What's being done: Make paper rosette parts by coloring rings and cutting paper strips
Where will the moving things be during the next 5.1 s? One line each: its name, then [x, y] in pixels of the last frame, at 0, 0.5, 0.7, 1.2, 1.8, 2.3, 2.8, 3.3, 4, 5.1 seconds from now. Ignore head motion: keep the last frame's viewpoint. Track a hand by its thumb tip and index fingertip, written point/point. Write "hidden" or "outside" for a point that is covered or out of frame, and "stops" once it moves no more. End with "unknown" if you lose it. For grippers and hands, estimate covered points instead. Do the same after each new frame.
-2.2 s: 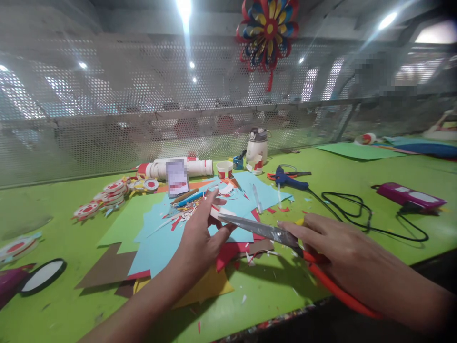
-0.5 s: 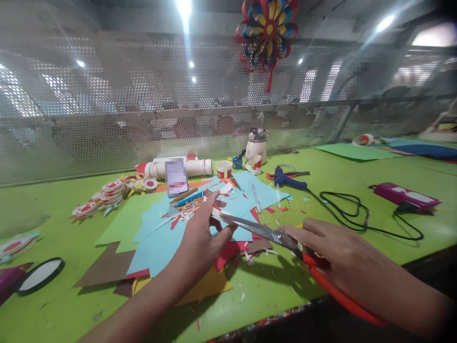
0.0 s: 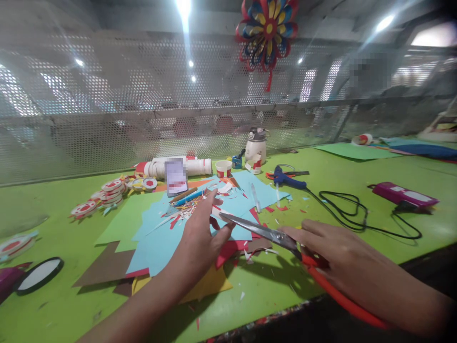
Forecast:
large scissors with red and yellow handles: [294, 247] [294, 248] [295, 248] [296, 248] [274, 225] [296, 217] stops
left hand: [228, 222]/[219, 191] [228, 223]/[221, 190] [230, 224]/[223, 193] [230, 221]/[224, 194] [228, 214]/[220, 198] [230, 221]/[219, 190] [229, 226]/[222, 191] [224, 218]/[215, 203] stops
right hand: [310, 252]/[283, 240] [312, 254]/[285, 245] [310, 255]/[285, 243] [309, 255]/[277, 245] [285, 229]/[270, 218] [239, 209]/[233, 207] [225, 216]/[230, 224] [244, 206]/[238, 203] [234, 214]/[231, 219] [230, 213]/[230, 213]

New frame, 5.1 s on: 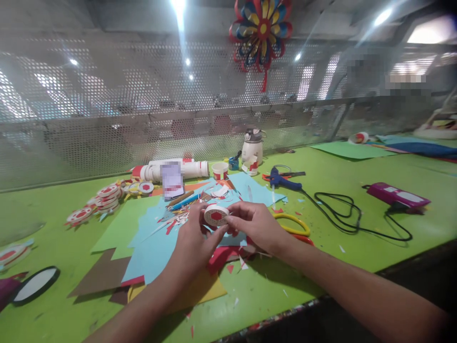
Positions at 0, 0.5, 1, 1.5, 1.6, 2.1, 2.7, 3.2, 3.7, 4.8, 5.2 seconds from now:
left hand: [225, 224]/[212, 210] [206, 208]/[209, 210] [213, 208]/[213, 214] [212, 212]/[216, 213] [213, 212]/[217, 214] [214, 212]/[221, 211] [213, 210]/[221, 212] [214, 212]/[218, 209] [213, 214]/[218, 212] [212, 210]/[226, 214] [212, 213]/[227, 216]

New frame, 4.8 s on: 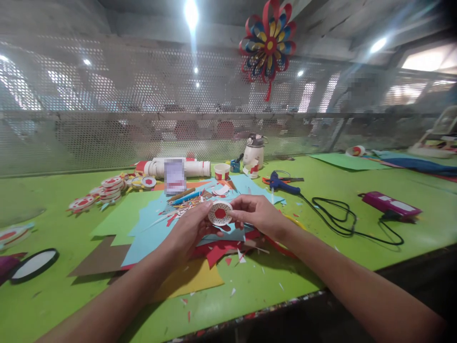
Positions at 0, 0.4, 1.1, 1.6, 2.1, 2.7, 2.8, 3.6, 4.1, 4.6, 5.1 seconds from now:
left hand: [215, 201]/[228, 207] [215, 204]/[228, 208] [214, 205]/[229, 207] [217, 211]/[227, 209] [214, 208]/[225, 206] [216, 205]/[227, 203] [216, 204]/[228, 203] [214, 204]/[226, 203] [211, 200]/[227, 205] [212, 201]/[226, 205] [215, 203]/[226, 204]

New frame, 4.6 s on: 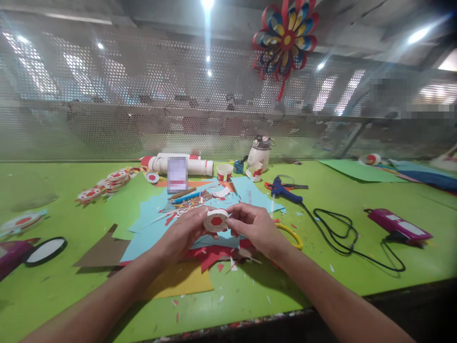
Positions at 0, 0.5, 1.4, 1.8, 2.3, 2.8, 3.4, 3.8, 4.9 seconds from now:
large scissors with red and yellow handles: [283, 234] [283, 234] [283, 234] [283, 234] [283, 234] [256, 236] [255, 234] [262, 226] [267, 240]
white paper ring with red center: [216, 221] [217, 222] [215, 216] [213, 214] [210, 217] [204, 206] [201, 203] [201, 205] [206, 210]
left hand: [209, 210]/[223, 215] [211, 212]/[223, 214] [217, 217]/[222, 214] [220, 218]/[215, 198] [221, 224]/[213, 198] [213, 216]/[206, 194] [208, 211]/[203, 189] [209, 212]/[205, 192] [214, 216]/[213, 196]
right hand: [225, 221]/[222, 216] [224, 221]/[222, 217] [223, 223]/[226, 219] [217, 225]/[224, 222] [219, 235]/[220, 230] [252, 228]/[249, 225] [272, 248]/[253, 229] [267, 236]/[255, 224] [266, 258]/[260, 239]

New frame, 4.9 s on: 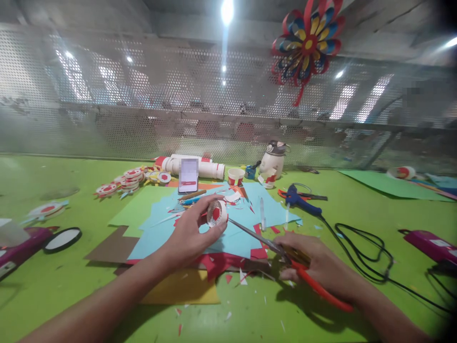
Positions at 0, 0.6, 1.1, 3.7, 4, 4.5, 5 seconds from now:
large scissors with red and yellow handles: [283, 253] [281, 255] [282, 258] [283, 256] [284, 255] [289, 264] [284, 266]
white paper ring with red center: [217, 213] [216, 216] [218, 219] [224, 224] [221, 222] [218, 222] [215, 226]
left hand: [225, 221]/[225, 200] [220, 227]/[230, 203] [223, 231]/[232, 208] [228, 236]/[234, 213] [224, 232]/[231, 213] [214, 217]/[228, 221] [211, 217]/[220, 225]
right hand: [280, 274]/[273, 252] [281, 272]/[272, 254] [280, 270]/[271, 256] [282, 264]/[272, 252] [287, 265]/[272, 251] [291, 277]/[272, 267] [290, 292]/[274, 283]

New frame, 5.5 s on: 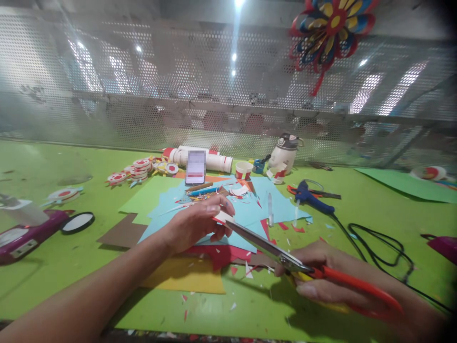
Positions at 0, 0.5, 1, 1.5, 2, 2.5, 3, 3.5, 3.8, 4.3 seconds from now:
large scissors with red and yellow handles: [293, 263] [292, 262] [292, 263] [293, 262] [292, 262] [292, 263] [293, 262] [300, 245] [284, 240] [275, 240]
white paper ring with red center: [222, 218] [223, 218] [222, 219] [223, 219] [223, 219] [223, 219] [223, 217] [214, 204] [226, 210] [231, 220]
left hand: [219, 211]/[230, 215] [220, 210]/[230, 214] [220, 211]/[229, 217] [219, 211]/[229, 217] [219, 212]/[229, 218] [220, 212]/[229, 219] [220, 206]/[228, 213] [210, 196]/[231, 202] [222, 218]/[237, 200] [234, 229]/[239, 211]
right hand: [304, 288]/[284, 278] [302, 288]/[282, 279] [301, 284]/[282, 278] [303, 293]/[281, 281] [302, 289]/[280, 277] [303, 290]/[283, 285] [302, 288]/[281, 281] [292, 258]/[279, 245] [284, 252]/[276, 239] [282, 254]/[272, 237]

